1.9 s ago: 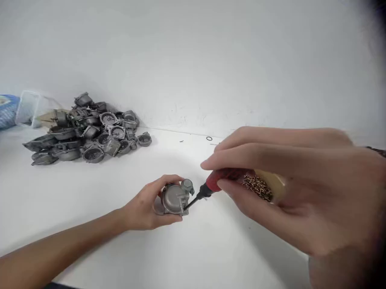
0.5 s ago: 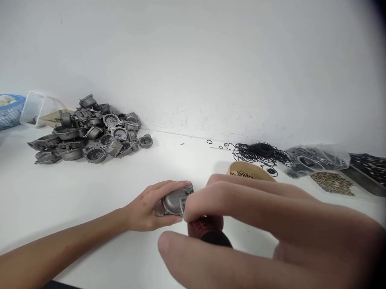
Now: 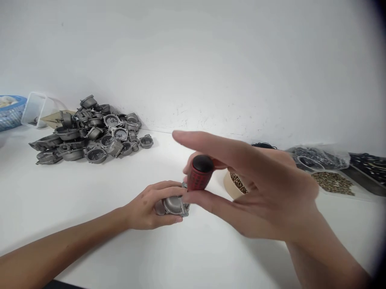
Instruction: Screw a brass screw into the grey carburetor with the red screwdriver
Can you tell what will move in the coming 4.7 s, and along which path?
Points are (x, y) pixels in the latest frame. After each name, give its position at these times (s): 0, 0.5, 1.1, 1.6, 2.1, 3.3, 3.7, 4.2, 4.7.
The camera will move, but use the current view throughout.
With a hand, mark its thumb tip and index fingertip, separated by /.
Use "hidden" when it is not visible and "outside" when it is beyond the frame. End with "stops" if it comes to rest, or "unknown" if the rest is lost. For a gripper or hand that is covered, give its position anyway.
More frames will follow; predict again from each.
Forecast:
red-handled screwdriver: (198, 175) (197, 183) (204, 174) (202, 177) (198, 168) (199, 173) (189, 174) (186, 188) (188, 175)
left hand: (182, 219)/(191, 198) (182, 219)/(190, 201) (181, 219)/(191, 195) (181, 220)/(191, 196) (181, 213)/(188, 186) (180, 210)/(183, 184) (180, 210)/(181, 186) (180, 208)/(184, 183) (180, 208)/(183, 183)
right hand: (196, 185)/(178, 155) (195, 181)/(171, 168) (193, 193)/(189, 158) (195, 188)/(189, 165) (195, 178)/(187, 149) (189, 188)/(185, 145) (191, 184)/(176, 147) (186, 191)/(164, 172) (187, 184)/(166, 159)

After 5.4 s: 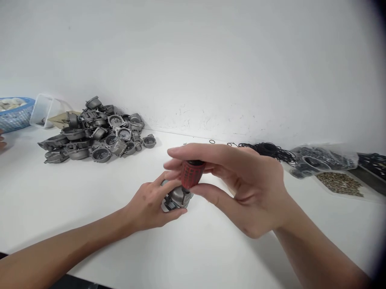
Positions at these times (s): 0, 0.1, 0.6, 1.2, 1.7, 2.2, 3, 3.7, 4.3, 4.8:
grey metal carburetor: (176, 197) (173, 197) (174, 197) (173, 197) (176, 196) (175, 196) (177, 195) (188, 194) (199, 205) (326, 165)
red-handled screwdriver: (191, 175) (192, 178) (189, 178) (194, 174) (195, 175) (199, 178) (207, 166) (206, 185) (200, 179) (200, 179)
left hand: (183, 207)/(186, 181) (183, 207)/(186, 182) (182, 206)/(186, 182) (183, 207)/(185, 182) (182, 207)/(186, 182) (182, 207)/(186, 182) (181, 206)/(188, 183) (175, 204)/(186, 174) (174, 208)/(190, 183) (174, 200)/(184, 202)
right hand: (191, 183)/(171, 156) (185, 189)/(174, 166) (190, 184)/(169, 166) (185, 188)/(176, 163) (193, 181)/(176, 164) (187, 192)/(180, 167) (210, 168)/(215, 140) (209, 187)/(208, 189) (190, 218)/(192, 183) (307, 163)/(332, 147)

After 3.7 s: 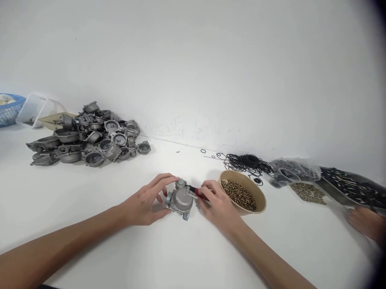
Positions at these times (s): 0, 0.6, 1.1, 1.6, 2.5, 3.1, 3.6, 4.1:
grey metal carburetor: (180, 200) (190, 210) (294, 176) (291, 190) (285, 190) (281, 190) stops
red-handled screwdriver: (197, 192) (192, 186) stops
left hand: (168, 209)/(180, 180) (167, 213)/(183, 189) (166, 206)/(176, 207) (166, 208)/(176, 212) (167, 209)/(175, 213) (174, 212)/(187, 207) (168, 195)/(187, 198) (169, 194)/(187, 197)
right hand: (200, 194)/(199, 196) (182, 223)/(184, 188) (280, 174)/(299, 162) (279, 183)/(287, 181) unknown

